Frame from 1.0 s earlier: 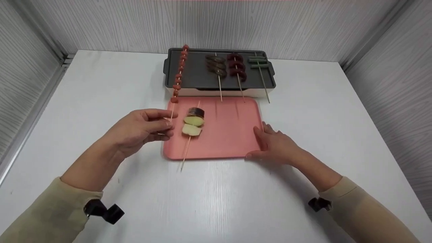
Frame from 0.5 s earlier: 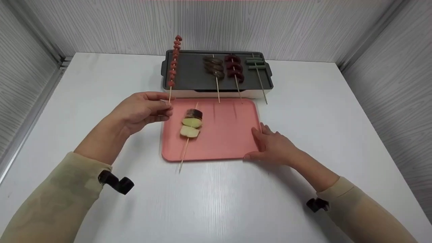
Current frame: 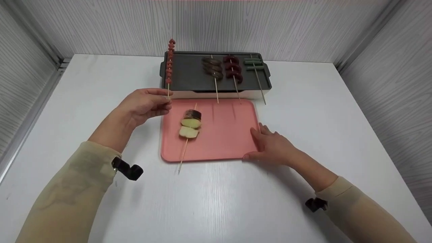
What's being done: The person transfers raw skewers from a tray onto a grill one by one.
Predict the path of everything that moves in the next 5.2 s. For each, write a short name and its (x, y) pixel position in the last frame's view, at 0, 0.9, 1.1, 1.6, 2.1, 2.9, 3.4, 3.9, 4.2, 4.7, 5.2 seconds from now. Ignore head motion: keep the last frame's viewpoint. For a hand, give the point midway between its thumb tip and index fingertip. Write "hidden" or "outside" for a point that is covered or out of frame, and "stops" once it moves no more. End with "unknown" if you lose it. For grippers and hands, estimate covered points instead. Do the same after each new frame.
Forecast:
left hand: (169, 94) (167, 95) (167, 95) (164, 105) (167, 133) (175, 157) stops

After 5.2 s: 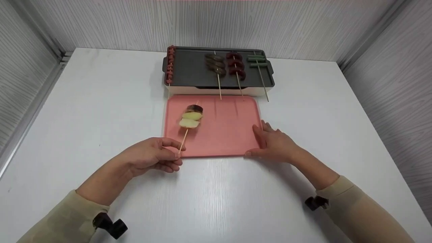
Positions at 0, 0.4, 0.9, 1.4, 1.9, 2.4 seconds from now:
eggplant slice skewer: (190, 122) (192, 117) (187, 89) (187, 64) (191, 63) (192, 65)
left hand: (179, 151) (177, 150) (175, 125) (184, 94) (191, 87) (192, 87)

